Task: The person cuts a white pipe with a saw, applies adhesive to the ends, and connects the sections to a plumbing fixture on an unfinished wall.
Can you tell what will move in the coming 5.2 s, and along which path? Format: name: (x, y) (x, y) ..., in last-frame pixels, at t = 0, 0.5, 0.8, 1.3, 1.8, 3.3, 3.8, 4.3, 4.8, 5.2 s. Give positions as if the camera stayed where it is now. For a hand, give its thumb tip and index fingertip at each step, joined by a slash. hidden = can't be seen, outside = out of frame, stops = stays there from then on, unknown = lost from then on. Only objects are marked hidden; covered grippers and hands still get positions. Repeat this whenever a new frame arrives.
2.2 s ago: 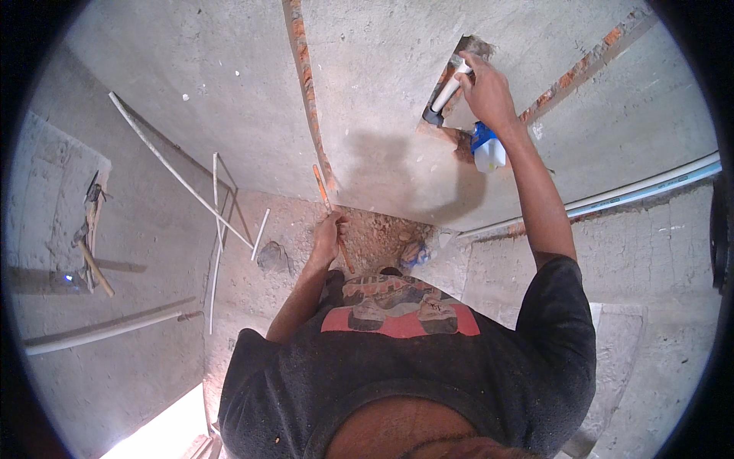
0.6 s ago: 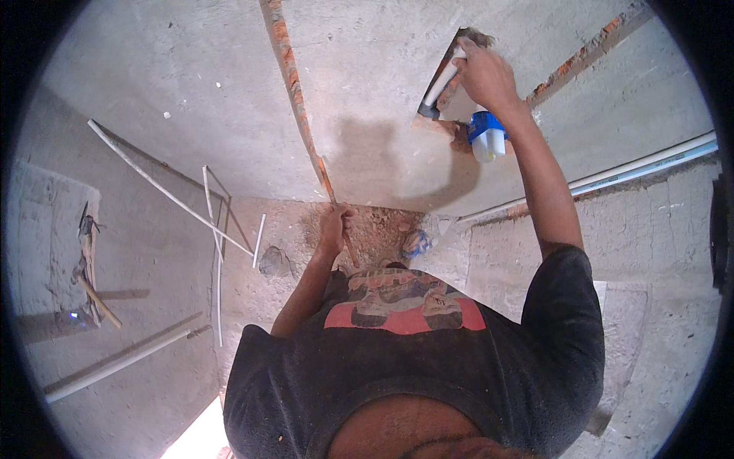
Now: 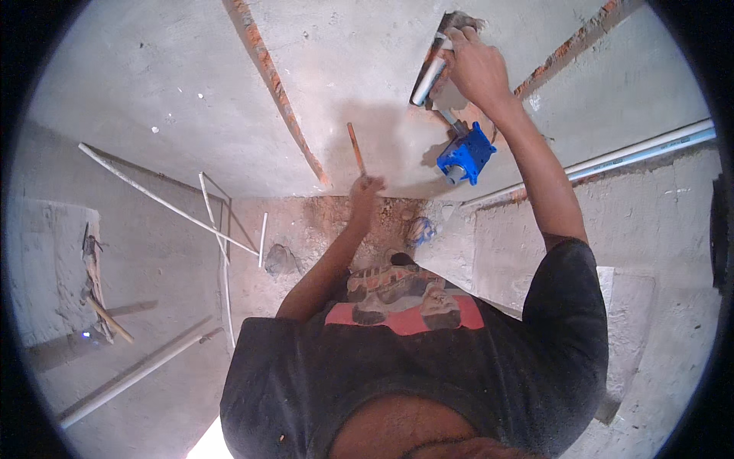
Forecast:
short white PVC pipe: (431, 75) (427, 63) (451, 79) (450, 219) (418, 240) (395, 232) (406, 229) (420, 213) (421, 214) (413, 220)
blue mixer valve with grey elbow fitting: (466, 155) (477, 260) (477, 260) (477, 260) (477, 260) (461, 277) (465, 277) (458, 274) (445, 246) (441, 243)
orange hacksaw blade: (364, 174) (443, 131) (469, 149) (433, 218) (423, 233) hidden (416, 228) stops
left hand: (380, 177)/(379, 181) (457, 108)/(457, 110) (457, 143)/(456, 145) (403, 221)/(412, 228) (403, 226)/(405, 230) (399, 231)/(394, 235) (409, 226)/(407, 230) (424, 210)/(423, 213) (427, 215)/(426, 215) (419, 223)/(417, 223)
right hand: (445, 52)/(451, 34) (437, 47)/(436, 32) (467, 61)/(460, 54) (468, 221)/(470, 218) (431, 250)/(432, 250) (460, 281)/(457, 283) (465, 280)/(460, 277) (458, 276)/(465, 279) (440, 249)/(458, 243) (436, 247)/(455, 240)

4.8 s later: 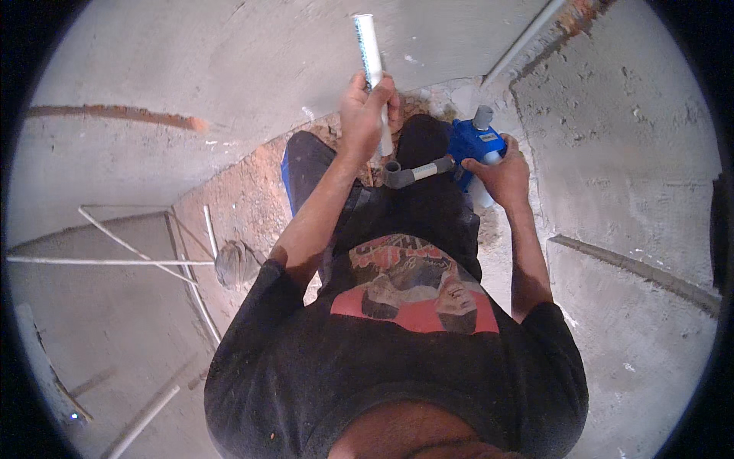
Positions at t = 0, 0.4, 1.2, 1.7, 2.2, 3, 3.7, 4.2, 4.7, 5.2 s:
short white PVC pipe: (375, 84) (367, 109) (363, 103) (350, 133) (348, 147) (337, 159) (327, 147) (333, 143) (336, 151) (335, 128)
blue mixer valve with grey elbow fitting: (476, 147) (462, 143) (460, 138) (452, 145) (447, 152) (442, 156) stops
left hand: (390, 80)/(390, 82) (382, 109)/(381, 112) (378, 102)/(379, 110) (368, 136)/(368, 145) (364, 149)/(365, 157) (352, 153)/(354, 162) (347, 141)/(348, 151) (352, 139)/(351, 148) (355, 145)/(355, 157) (354, 127)/(353, 138)
right hand: (469, 162)/(505, 138) (458, 161)/(496, 133) (455, 158)/(496, 134) (445, 176)/(487, 153) (452, 168)/(473, 145) (457, 149)/(461, 154) (462, 144)/(461, 158) (461, 145)/(464, 157) (461, 146)/(465, 155) (465, 145)/(454, 158)

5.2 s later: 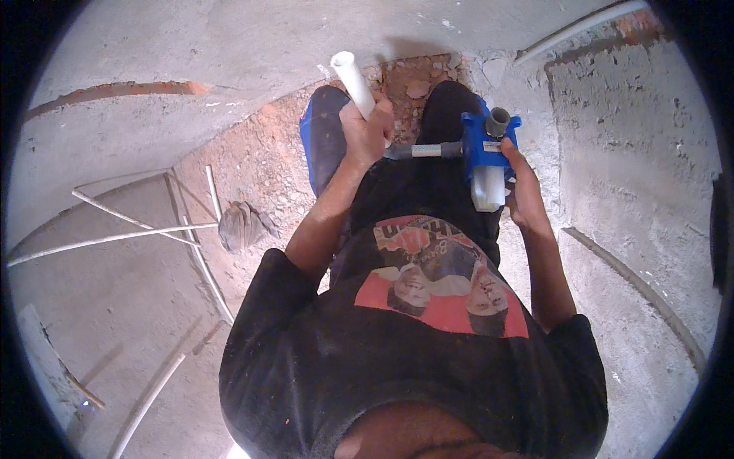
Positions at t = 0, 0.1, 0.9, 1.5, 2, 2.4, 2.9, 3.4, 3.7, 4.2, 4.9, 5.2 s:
short white PVC pipe: (364, 100) (359, 98) (335, 112) (371, 103) (415, 134) (440, 132) (420, 122) (441, 135) (430, 158) (431, 174) (413, 189) (409, 183)
blue mixer valve with grey elbow fitting: (489, 153) (486, 155) (464, 164) (462, 171) (462, 178) (464, 183) (388, 200) (358, 206) (351, 212) (348, 213) (345, 218) (342, 218)
left hand: (386, 102)/(384, 113) (384, 99)/(382, 114) (358, 118)/(360, 131) (385, 123)/(379, 118) (397, 161)/(388, 145) (386, 175)/(370, 165) (343, 151)/(324, 140) (351, 154)/(323, 140) (348, 172)/(324, 153) (357, 193)/(339, 161) (350, 200)/(337, 173) (347, 195)/(334, 169)
right hand: (509, 140)/(492, 147) (508, 143)/(490, 148) (480, 159)/(501, 137) (415, 138)/(422, 98) (419, 127)/(423, 114) (457, 114)/(457, 115) (470, 124)/(462, 125) (525, 170)/(503, 149) (501, 184)/(489, 164) (490, 199)/(474, 176) (464, 214)/(447, 182) (457, 211)/(444, 178)

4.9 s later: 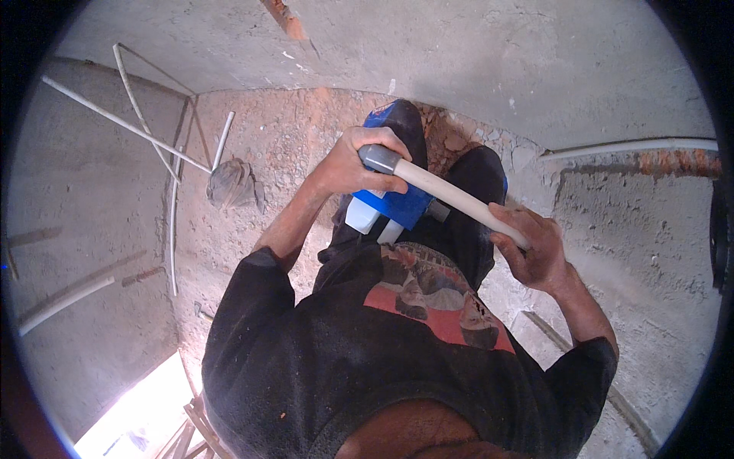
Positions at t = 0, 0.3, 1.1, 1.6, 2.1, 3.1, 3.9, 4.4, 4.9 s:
short white PVC pipe: (463, 202) (462, 197) (393, 56) (388, 80) (393, 75) (409, 109) (414, 82) (412, 74) (392, 110)
blue mixer valve with grey elbow fitting: (390, 203) (387, 202) (401, 172) (446, 192) (463, 172) (495, 187) (506, 150) (494, 152) (485, 179)
left hand: (403, 190)/(405, 162) (401, 185)/(403, 158) (333, 101)/(338, 98) (356, 132)/(364, 140) (370, 121)/(381, 134) (408, 147)/(413, 160) (420, 117)/(420, 125) (414, 123)/(414, 133) (402, 145)/(403, 155)
right hand: (494, 239)/(495, 206) (491, 233)/(490, 204) (447, 181)/(431, 161) (483, 170)/(452, 169) (502, 147)/(472, 148) (516, 155)/(492, 161) (524, 121)/(501, 127) (520, 126)/(498, 130) (508, 141)/(488, 146)

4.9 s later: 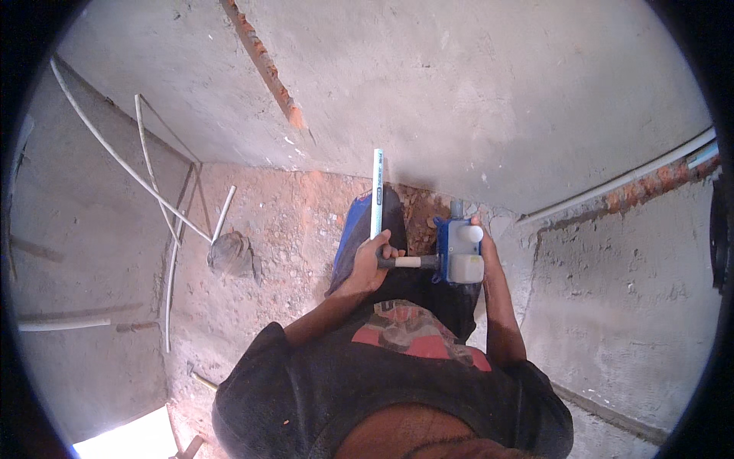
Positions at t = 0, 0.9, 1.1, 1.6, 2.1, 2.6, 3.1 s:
short white PVC pipe: (377, 196) (363, 126) (353, 95) hidden hidden hidden hidden
blue mixer valve with grey elbow fitting: (460, 250) (466, 205) (475, 181) hidden hidden hidden hidden
left hand: (387, 227)/(387, 235) (355, 167)/(371, 180) (332, 152)/(354, 162) (463, 12)/(508, 100) unknown
right hand: (478, 214)/(462, 220) (489, 189)/(479, 171) (504, 169)/(492, 151) unknown

